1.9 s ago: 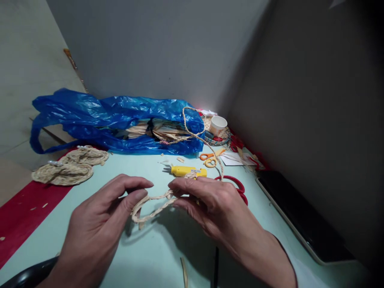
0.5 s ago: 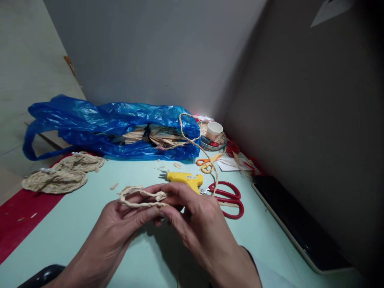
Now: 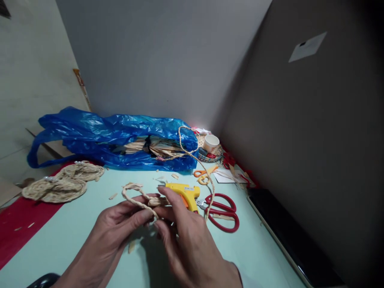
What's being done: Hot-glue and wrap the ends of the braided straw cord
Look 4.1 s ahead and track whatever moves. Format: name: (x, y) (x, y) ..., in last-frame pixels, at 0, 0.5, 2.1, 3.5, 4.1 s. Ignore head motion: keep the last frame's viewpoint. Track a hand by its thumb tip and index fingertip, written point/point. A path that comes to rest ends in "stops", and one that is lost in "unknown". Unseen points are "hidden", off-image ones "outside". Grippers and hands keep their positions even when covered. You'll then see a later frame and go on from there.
braided straw cord: (149, 206) (144, 205) (131, 179) (142, 210) (139, 206)
yellow hot glue gun: (186, 194) (186, 194) (186, 194) (174, 206) (169, 206)
large red-handled scissors: (216, 210) (216, 210) (247, 235) (239, 224) (239, 224)
left hand: (160, 206)/(159, 201) (151, 199)/(150, 198) (130, 168)/(130, 163) (150, 202)/(157, 190) (146, 192)/(151, 187)
right hand: (156, 224)/(154, 190) (154, 231)/(153, 188) (254, 244)/(253, 238) (176, 209)/(181, 207) (171, 215)/(178, 203)

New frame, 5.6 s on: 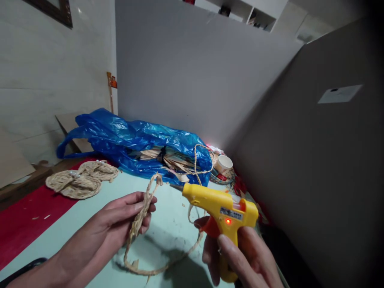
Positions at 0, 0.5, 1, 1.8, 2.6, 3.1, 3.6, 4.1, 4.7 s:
braided straw cord: (141, 216) (132, 207) (140, 218) (153, 239) outside (167, 238) (179, 249) (176, 239) (176, 239)
yellow hot glue gun: hidden hidden (188, 231) (233, 225) (236, 246) (240, 220) (231, 219) (230, 212) (228, 216)
left hand: (146, 205)/(150, 191) (137, 204)/(139, 199) unknown

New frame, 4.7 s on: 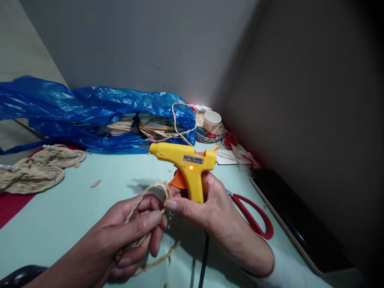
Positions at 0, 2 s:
braided straw cord: (141, 208) (163, 223)
yellow hot glue gun: (190, 163) (205, 167)
left hand: (173, 212)/(165, 224) (166, 208)/(174, 211)
right hand: (156, 211)/(174, 190) (172, 180)/(179, 191)

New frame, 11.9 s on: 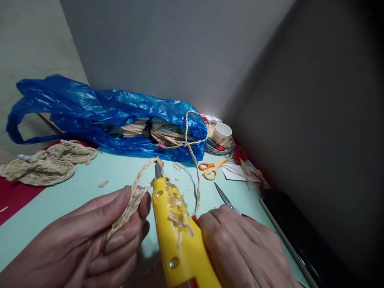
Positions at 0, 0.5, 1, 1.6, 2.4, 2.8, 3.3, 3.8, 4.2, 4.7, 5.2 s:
braided straw cord: hidden hidden (133, 200) (111, 165) (145, 233) (151, 241) (155, 246) (162, 237) (165, 235) stops
yellow hot glue gun: (179, 236) (183, 235) (193, 234) (253, 191) (255, 216) (266, 254) stops
right hand: (210, 227)/(195, 231) (208, 225)/(195, 231) (197, 237)/(197, 243) (252, 177)/(238, 187) (248, 201)/(262, 243) (214, 264)/(207, 189) (180, 266)/(176, 218) (182, 258)/(182, 234) (180, 259)/(180, 238) (180, 255)/(184, 237) (180, 257)/(180, 231)

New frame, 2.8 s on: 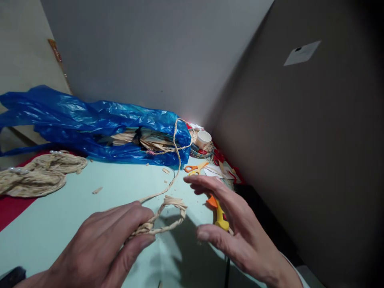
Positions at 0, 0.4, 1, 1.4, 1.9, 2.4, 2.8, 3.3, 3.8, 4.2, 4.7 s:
braided straw cord: (149, 227) (153, 224) (157, 221) (159, 221) (160, 220) (159, 220) (160, 221) (161, 222) (162, 225) stops
left hand: (139, 240)/(146, 219) (153, 225)/(157, 229) (149, 232)/(159, 221) (145, 227)/(155, 225) (151, 224)/(159, 229) (151, 225)/(156, 227) (150, 224)/(154, 238) (154, 228)/(157, 229) (155, 229)/(155, 240) (153, 231)/(158, 230) (154, 226)/(155, 234)
right hand: (192, 224)/(189, 182) (172, 228)/(168, 203) (173, 227)/(172, 216) (171, 227)/(171, 220) (171, 226)/(173, 219) (171, 226)/(171, 216) (172, 225)/(172, 216) (170, 224)/(171, 220) (179, 220)/(168, 209) (177, 228)/(164, 211) (173, 238)/(168, 214)

